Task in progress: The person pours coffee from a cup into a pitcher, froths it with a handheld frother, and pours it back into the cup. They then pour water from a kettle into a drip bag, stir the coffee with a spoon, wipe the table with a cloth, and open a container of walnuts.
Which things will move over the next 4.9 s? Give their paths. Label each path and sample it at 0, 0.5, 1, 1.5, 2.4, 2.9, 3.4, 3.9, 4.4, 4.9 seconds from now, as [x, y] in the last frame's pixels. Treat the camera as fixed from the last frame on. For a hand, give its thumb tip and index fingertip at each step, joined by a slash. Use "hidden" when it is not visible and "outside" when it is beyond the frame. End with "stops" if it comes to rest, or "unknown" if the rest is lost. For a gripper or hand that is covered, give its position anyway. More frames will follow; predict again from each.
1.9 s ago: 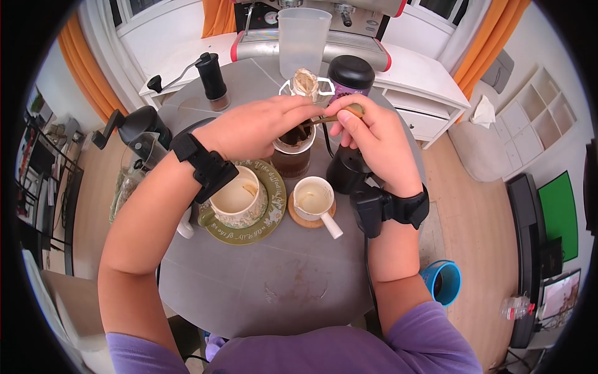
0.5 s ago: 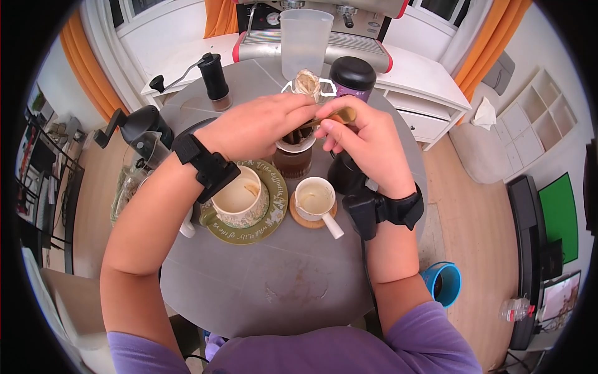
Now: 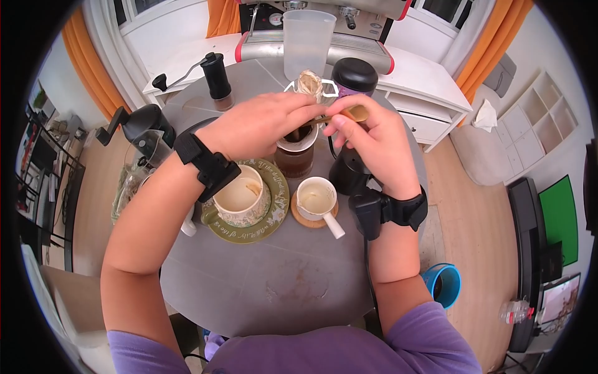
left hand: [274, 134]/[324, 108] [273, 136]/[320, 108] [273, 138]/[321, 109] [273, 137]/[321, 106] [271, 142]/[316, 99] [277, 137]/[314, 92] [285, 139]/[308, 85] [274, 140]/[324, 96] stops
right hand: [337, 119]/[331, 114] [341, 119]/[334, 114] [334, 123]/[327, 119] [341, 117]/[335, 112] [331, 120]/[327, 114] [329, 117]/[335, 112] [328, 116]/[337, 112] [323, 118]/[334, 117] [312, 124]/[325, 120] [310, 127]/[321, 120]

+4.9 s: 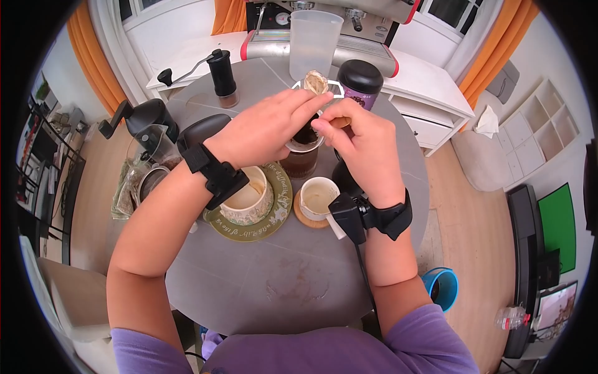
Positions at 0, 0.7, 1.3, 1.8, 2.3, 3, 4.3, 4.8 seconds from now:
long gold spoon: [329, 123] [327, 124] [332, 125] [328, 126] [326, 118] [321, 121] [312, 132] [320, 121]
right hand: [318, 126]/[329, 121] [317, 127]/[326, 120] [323, 127]/[329, 122] [320, 128]/[324, 124] [330, 117]/[330, 113] [323, 120]/[325, 115] [320, 130]/[320, 125] [326, 123]/[328, 118]

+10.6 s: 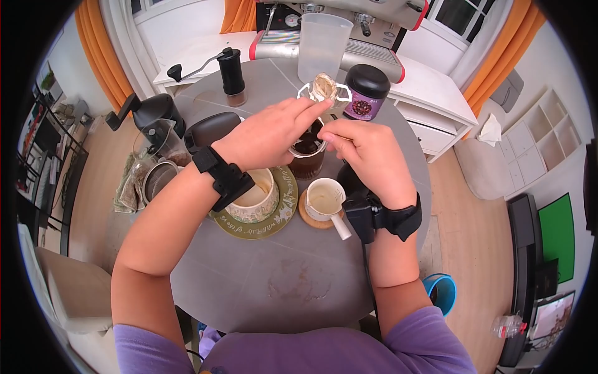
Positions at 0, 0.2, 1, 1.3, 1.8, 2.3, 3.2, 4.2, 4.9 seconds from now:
long gold spoon: [320, 137] [329, 129] [334, 133] [335, 133] [325, 139] [323, 139] [334, 126] [336, 128] [339, 121]
white coffee filter basket: [307, 139] [308, 139] [311, 141] [312, 139] [307, 136] [304, 133] [308, 126] stops
left hand: [284, 148]/[331, 101] [285, 148]/[331, 101] [292, 148]/[334, 102] [291, 148]/[336, 101] [283, 147]/[326, 93] [280, 145]/[319, 87] [283, 137]/[325, 82] [283, 135]/[322, 78] [285, 137]/[320, 77]
right hand: [329, 138]/[327, 133] [334, 133]/[334, 127] [339, 139]/[337, 133] [341, 139]/[338, 131] [334, 145]/[334, 137] [333, 143]/[334, 136] [346, 122]/[340, 127] [344, 127]/[338, 130] [359, 111]/[347, 123]

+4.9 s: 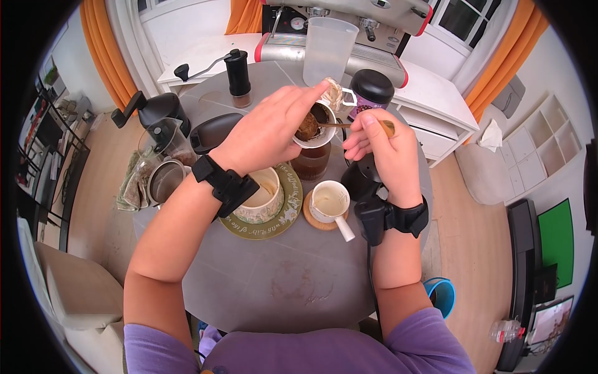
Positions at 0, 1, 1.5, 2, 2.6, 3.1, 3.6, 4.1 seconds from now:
long gold spoon: [346, 125] [333, 147] [331, 147] [327, 142] [333, 137] [336, 135] [347, 131] [353, 130]
left hand: [293, 139]/[329, 82] [285, 152]/[314, 85] [285, 147]/[318, 85] unknown
right hand: [365, 116]/[353, 127] [335, 171]/[336, 159] [334, 166]/[333, 156] [331, 158]/[331, 150] [336, 149]/[336, 140] [345, 142]/[341, 141] [374, 121]/[358, 135] [380, 114]/[366, 130]

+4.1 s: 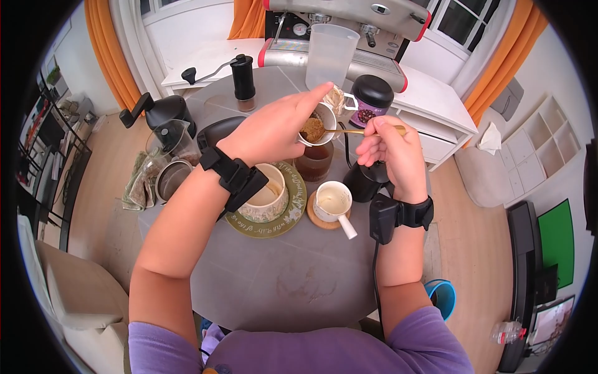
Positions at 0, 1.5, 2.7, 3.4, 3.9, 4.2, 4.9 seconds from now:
long gold spoon: [355, 132] [376, 122] [363, 135] [362, 136] [358, 140] [361, 138] [478, 262]
white coffee filter basket: [315, 125] [318, 138] stops
left hand: [299, 139]/[330, 82] [309, 150]/[317, 87] [269, 211]/[277, 160] [239, 269]/[243, 248] [233, 275]/[236, 255] [232, 275]/[234, 255] [204, 273]/[204, 253]
right hand: [380, 117]/[367, 132] [414, 112]/[402, 126] [400, 130]/[384, 136] [402, 142]/[382, 143] [395, 151]/[378, 144] [401, 154]/[386, 146] [476, 281]/[473, 273]

